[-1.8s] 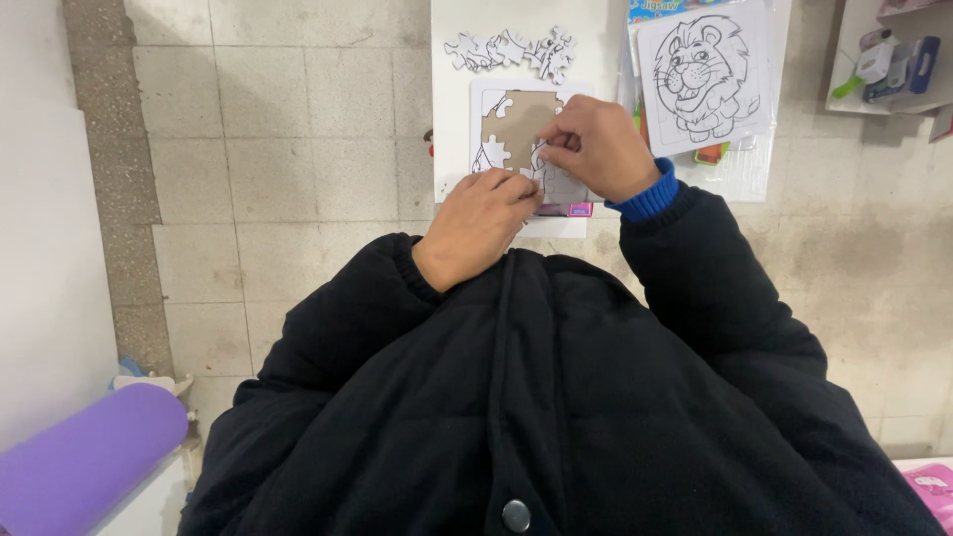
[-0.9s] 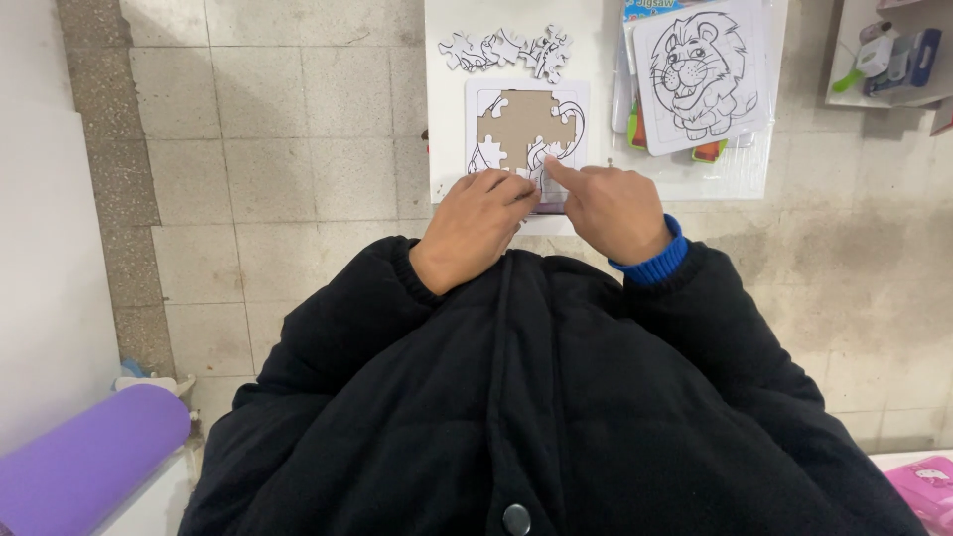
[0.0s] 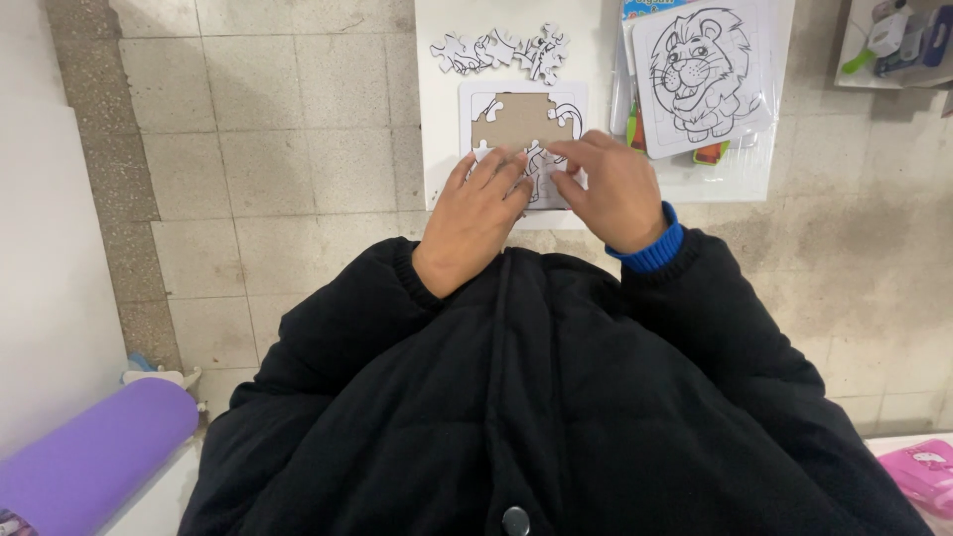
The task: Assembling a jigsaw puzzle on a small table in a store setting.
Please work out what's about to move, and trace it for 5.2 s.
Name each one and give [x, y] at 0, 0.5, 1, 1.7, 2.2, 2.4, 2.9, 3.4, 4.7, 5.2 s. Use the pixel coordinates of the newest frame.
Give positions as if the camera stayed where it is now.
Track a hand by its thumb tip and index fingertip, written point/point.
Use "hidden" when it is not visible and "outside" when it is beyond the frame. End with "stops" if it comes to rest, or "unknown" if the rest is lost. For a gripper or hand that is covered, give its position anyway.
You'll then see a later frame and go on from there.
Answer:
white jigsaw piece with curved lines and brown back: [541, 156] [534, 156] [596, 128] [565, 162] [562, 161] [566, 166] [537, 175] [543, 175] [557, 124] [554, 125]
left hand: [511, 204]/[525, 177] [505, 207]/[525, 180] [510, 206]/[520, 180] [509, 209]/[534, 185] [514, 207]/[531, 185] [514, 204]/[526, 180] [527, 184]/[527, 162] [531, 183]/[528, 149] [535, 221]/[552, 178] [532, 220]/[554, 178]
right hand: [557, 175]/[547, 145] [535, 166]/[520, 132] [600, 116]/[580, 110] [559, 173]/[555, 139] [557, 170]/[551, 141] [576, 163]/[558, 127] [547, 189]/[538, 146] [547, 189]/[541, 135] [558, 127]/[552, 111] [558, 133]/[552, 118]

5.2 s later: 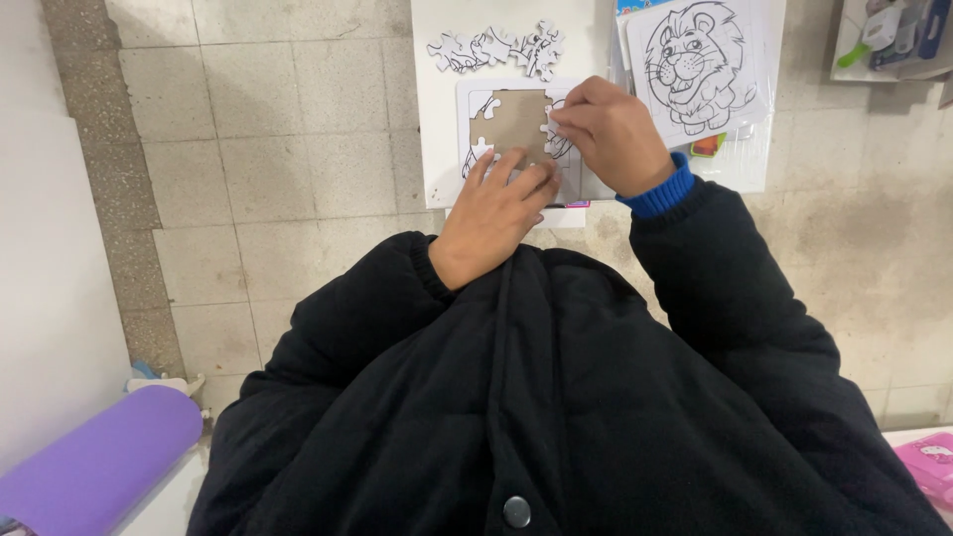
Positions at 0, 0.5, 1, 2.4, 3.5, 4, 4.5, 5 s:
right hand: [559, 133]/[553, 119] [567, 144]/[561, 105] [562, 186]/[552, 146] [609, 159]/[589, 130] [586, 167]/[548, 135] [569, 180]/[548, 141] [554, 127]/[558, 124] [548, 135]/[551, 128]

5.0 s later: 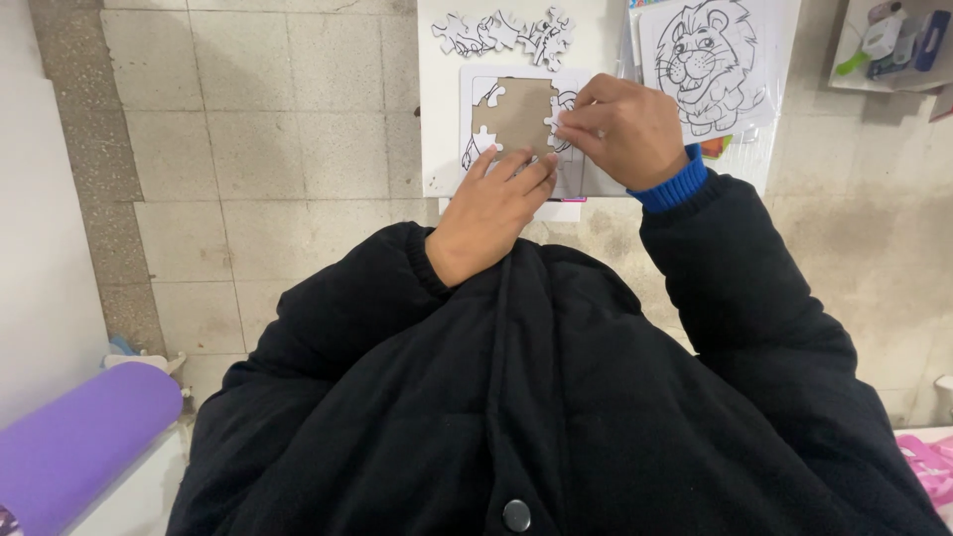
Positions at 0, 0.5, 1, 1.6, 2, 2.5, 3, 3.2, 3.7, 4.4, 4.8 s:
white jigsaw piece with curved lines and brown back: [560, 118] [557, 118] [557, 114] [557, 114] [557, 114] [557, 114] [557, 114] [555, 117] [560, 123] [577, 62] [533, 22]
left hand: [525, 213]/[551, 173] [521, 205]/[552, 171] [523, 213]/[548, 166] [525, 217]/[549, 169] [524, 218]/[552, 166] [528, 214]/[552, 170] [526, 217]/[549, 177] [527, 217]/[549, 177] [526, 219]/[553, 176] [500, 144]/[510, 115] [501, 77]/[479, 52]
right hand: [560, 128]/[564, 121] [560, 130]/[565, 124] [575, 164]/[560, 133] [574, 178]/[559, 138] [570, 180]/[558, 137] [567, 141]/[575, 91] [558, 141]/[557, 90] [564, 136]/[557, 114] [579, 133]/[559, 110] [602, 52]/[587, 30] [558, 68]/[545, 35]

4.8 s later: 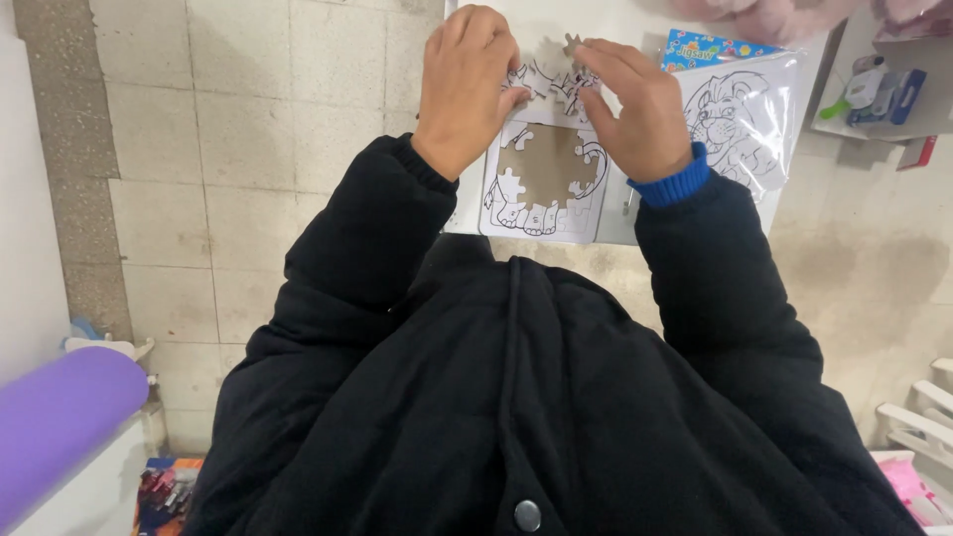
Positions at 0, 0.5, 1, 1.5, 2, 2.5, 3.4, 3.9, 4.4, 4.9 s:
white jigsaw piece with curved lines and brown back: [575, 48] [594, 25] stops
white jigsaw piece with thin black lines: [538, 80] [538, 80] [538, 80] [538, 80] [535, 66] [527, 68] [574, 62] [608, 144] [588, 147] [593, 150]
left hand: [529, 95]/[512, 69] [514, 59]/[509, 42] [521, 84]/[527, 53] [512, 89]/[504, 52] [503, 80]/[496, 56] [502, 84]/[500, 54] [556, 74]/[561, 64] [561, 227]/[584, 205] [555, 216]/[581, 194] [556, 217]/[582, 197]
right hand: [590, 92]/[581, 60] [564, 104]/[569, 60] [588, 96]/[603, 32] [583, 105]/[575, 86] [549, 89]/[558, 55] [527, 83]/[534, 57] [576, 57]/[585, 22] [603, 145]/[597, 127] [585, 151]/[579, 132] [594, 152]/[586, 140]

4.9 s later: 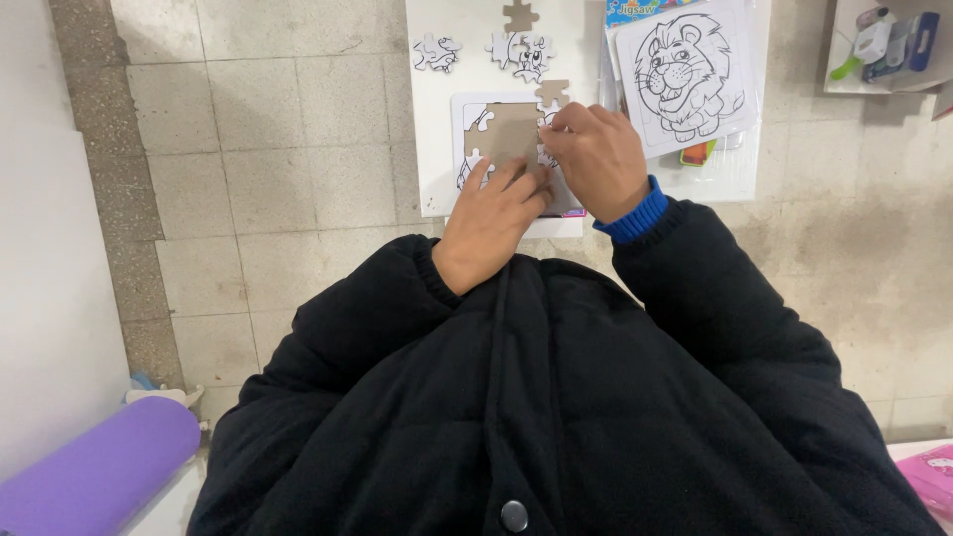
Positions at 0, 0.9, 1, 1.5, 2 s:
right hand: [553, 146]/[543, 136] [575, 216]/[558, 185] [576, 216]/[559, 186] [574, 202]/[551, 173] [554, 195]/[545, 168]

